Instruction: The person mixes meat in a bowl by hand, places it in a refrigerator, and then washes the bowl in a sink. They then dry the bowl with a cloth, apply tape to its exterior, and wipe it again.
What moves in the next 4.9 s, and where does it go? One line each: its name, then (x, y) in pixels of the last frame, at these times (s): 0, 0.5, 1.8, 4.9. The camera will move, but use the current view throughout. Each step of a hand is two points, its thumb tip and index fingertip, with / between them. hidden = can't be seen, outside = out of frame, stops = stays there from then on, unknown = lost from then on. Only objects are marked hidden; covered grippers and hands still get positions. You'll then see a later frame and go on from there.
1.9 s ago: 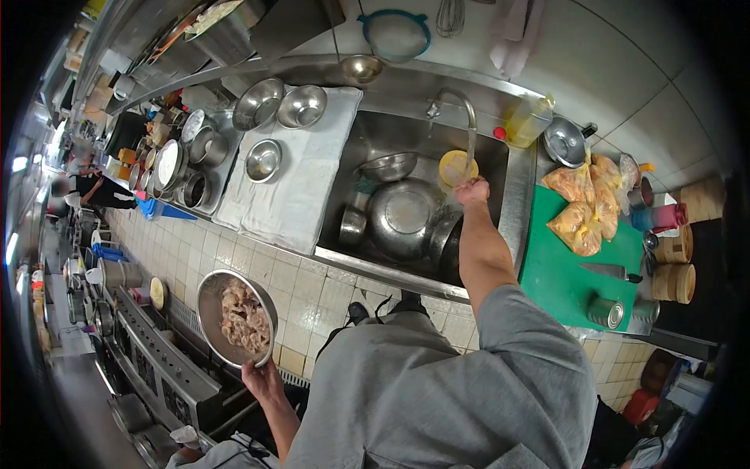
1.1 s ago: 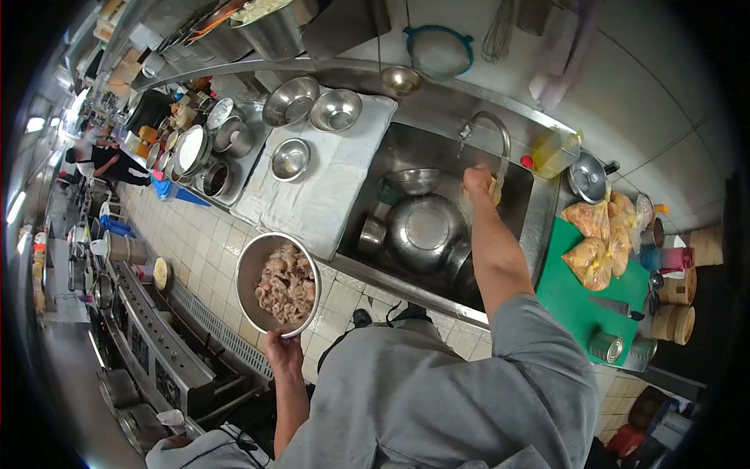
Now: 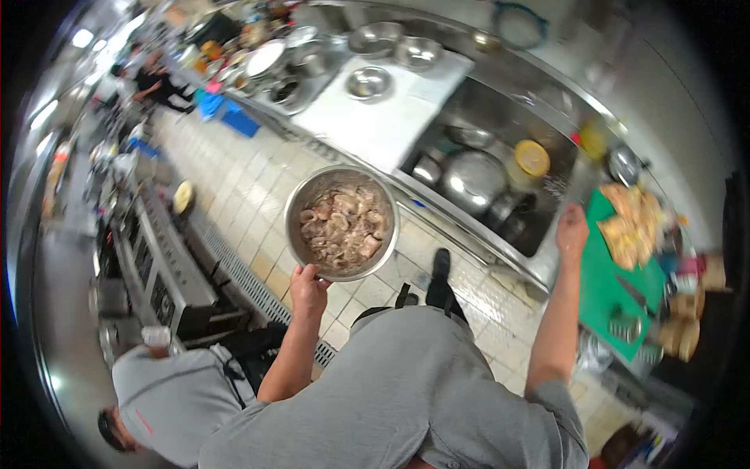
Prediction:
steel bowl of marinated meat: (341, 223) (488, 302) (647, 394) (651, 375)
refrigerator door: hidden (675, 423) hidden (624, 425)
left hand: (316, 266)/(316, 257) (443, 332)/(452, 307) (637, 404)/(641, 393) (647, 375)/(647, 372)
right hand: (564, 209)/(567, 206) (484, 456)/(488, 455) unknown

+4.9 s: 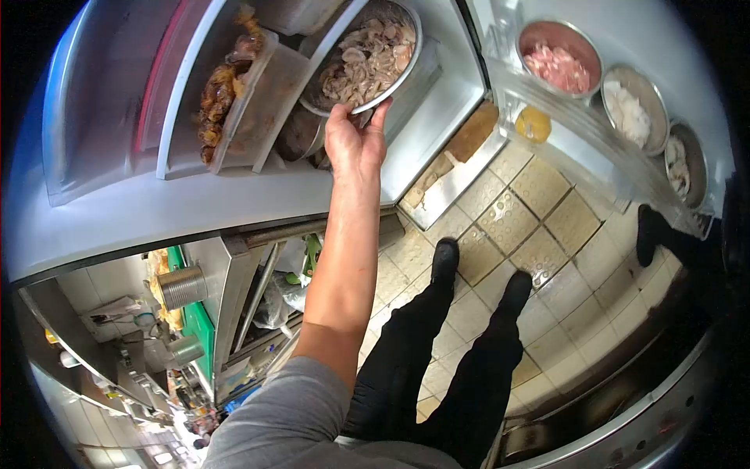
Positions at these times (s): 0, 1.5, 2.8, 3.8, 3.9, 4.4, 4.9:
open tin can: (182, 351) (182, 351) (175, 365) (179, 272) (165, 284) stops
left hand: (344, 97)/(351, 88) (355, 121)/(364, 117) (303, 467)/(306, 466) (218, 420)/(218, 417) (212, 414)/(211, 411) (202, 399)/(202, 396) (195, 381)/(197, 378)

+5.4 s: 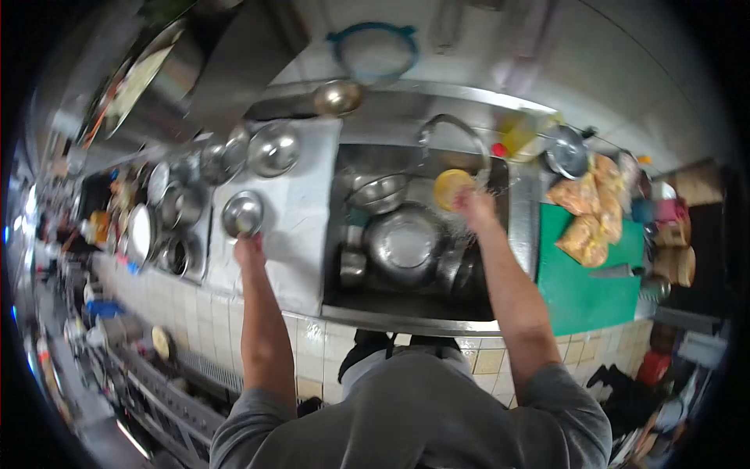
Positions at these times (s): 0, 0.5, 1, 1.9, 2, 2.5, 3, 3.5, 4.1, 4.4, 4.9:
small steel bowl: (243, 215) (452, 217) (489, 232) (467, 213) (462, 201) (471, 216) (393, 256) (409, 256) stops
large dark steel bowl: (461, 270) (461, 270) (461, 270) (461, 270) (461, 270) (461, 270) (457, 262) (446, 216) (476, 247) (473, 278) (486, 269)
steel colander with mesh base: (379, 192) (379, 192) (379, 192) (379, 192) (379, 192) (379, 192) (379, 192) (379, 192) (436, 211) (462, 236) (455, 241)
left hand: (242, 231)/(246, 229) (438, 223)/(433, 208) (486, 207)/(477, 205) (460, 224)/(451, 221) (456, 222)/(439, 205) (461, 222)/(460, 220) (379, 259)/(370, 252) (383, 233)/(364, 226) (400, 219)/(397, 217) (435, 208)/(437, 199) (479, 210)/(490, 207)
right hand: (463, 187)/(460, 186) (458, 215)/(461, 202) (493, 242)/(506, 225) (478, 211)/(481, 192) (472, 200)/(470, 182) (477, 193)/(477, 184) (463, 231)/(457, 228) (479, 210)/(478, 205) (501, 243)/(514, 219) (504, 272)/(521, 252) (508, 257)/(514, 248)

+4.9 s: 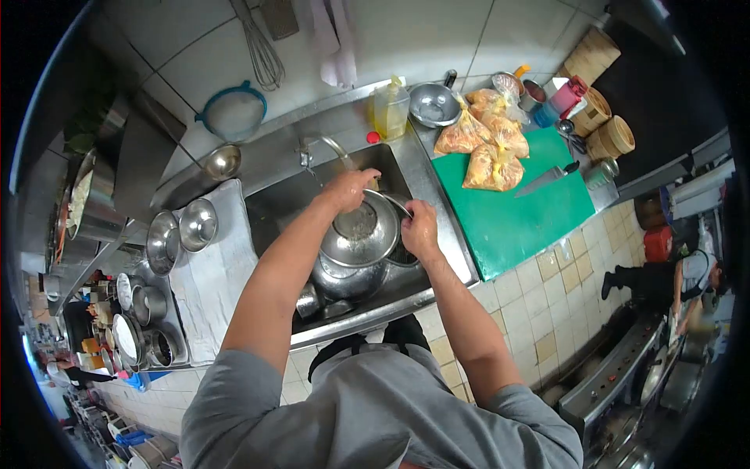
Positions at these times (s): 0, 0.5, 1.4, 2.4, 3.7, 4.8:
large dark steel bowl: (396, 238) (335, 214) (308, 240) (204, 304) (168, 241) (168, 241)
steel colander with mesh base: (359, 229) (334, 216) (304, 250) (193, 310) (161, 247) hidden
wide steel bowl: (163, 243) (163, 243) (163, 243) (200, 298) (163, 247) hidden
deep steel bowl: (307, 300) (307, 300) (307, 300) (307, 300) (307, 300) (369, 191)
left hand: (363, 193)/(373, 185) (331, 219)/(328, 217) (201, 267)/(210, 264) (180, 328)/(181, 328) (249, 302)/(260, 299) (368, 177)/(364, 180)
right hand: (409, 217)/(409, 207) (340, 172)/(342, 171) (331, 230)/(307, 227) (224, 284)/(225, 279) (361, 182)/(359, 181) (439, 120)/(445, 123)

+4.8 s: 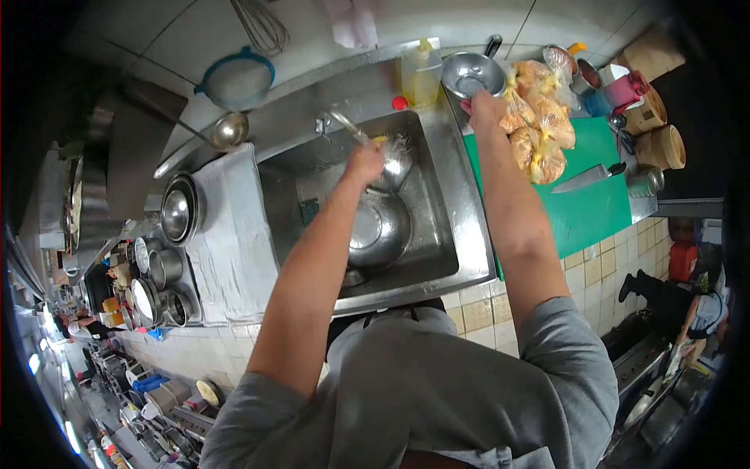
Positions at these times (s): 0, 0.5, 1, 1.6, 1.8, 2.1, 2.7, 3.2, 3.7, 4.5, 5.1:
deep steel bowl: (388, 166) (387, 186) (359, 192) (362, 207) (351, 200) (391, 160) (332, 216) (161, 219) (177, 210) stops
fine mesh strainer bowl: (472, 77) (420, 152) (360, 158) (363, 197) (384, 188) (393, 203) (380, 227) (377, 169) (343, 190) (382, 194) (361, 213)
shiny round steel bowl: (472, 80) (420, 155) (362, 159) (364, 199) (385, 191) (394, 205) (382, 228) (376, 172) (345, 192) (382, 147) (359, 212)
left hand: (387, 152)/(384, 154) (378, 139)/(391, 153) (354, 206)/(359, 211) (348, 217)/(345, 219) (350, 208)/(345, 190) (376, 158)/(377, 159) (303, 226)/(308, 231) (163, 233)/(163, 232) (301, 210)/(326, 200) (374, 212)/(367, 201) (354, 212)/(359, 206)
right hand: (477, 93)/(483, 95) (451, 157)/(457, 152) (374, 149)/(378, 134) (383, 187)/(392, 183) (405, 192)/(413, 193) (412, 200)/(418, 191) (392, 217)/(382, 194) (384, 146)/(392, 142) (367, 168)/(367, 161) (398, 160)/(375, 134) (366, 207)/(364, 184)

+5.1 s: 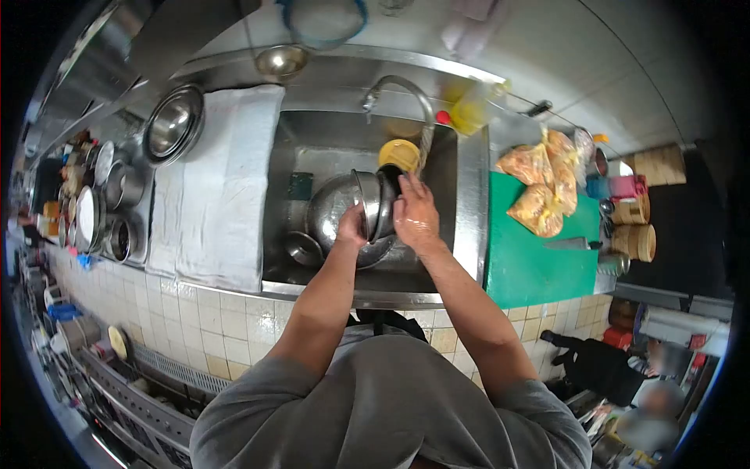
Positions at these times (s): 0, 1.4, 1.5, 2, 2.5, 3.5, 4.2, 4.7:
small steel bowl: (304, 249) (304, 249) (304, 249) (304, 249) (304, 249) (393, 192) (378, 185) (424, 182)
fine mesh strainer bowl: (368, 205) (417, 195) (422, 197) (384, 203) (331, 228) (152, 128) (163, 122) (163, 122)
shiny round steel bowl: (388, 202) (414, 188) (414, 185) (396, 195) (340, 225) (153, 129) (164, 124) (164, 124)
left hand: (362, 202)/(367, 198) (412, 166)/(419, 158) (426, 164)/(433, 158) (359, 196)/(362, 190) (343, 205)/(358, 200) (149, 155)/(151, 152) (345, 187)/(343, 187) (412, 187)/(410, 185)
right hand: (399, 199)/(404, 177) (423, 214)/(433, 200) (427, 214)/(440, 198) (397, 214)/(388, 181) (345, 209)/(340, 186) (391, 179)/(389, 172) (397, 162)/(393, 150) (450, 190)/(461, 170)

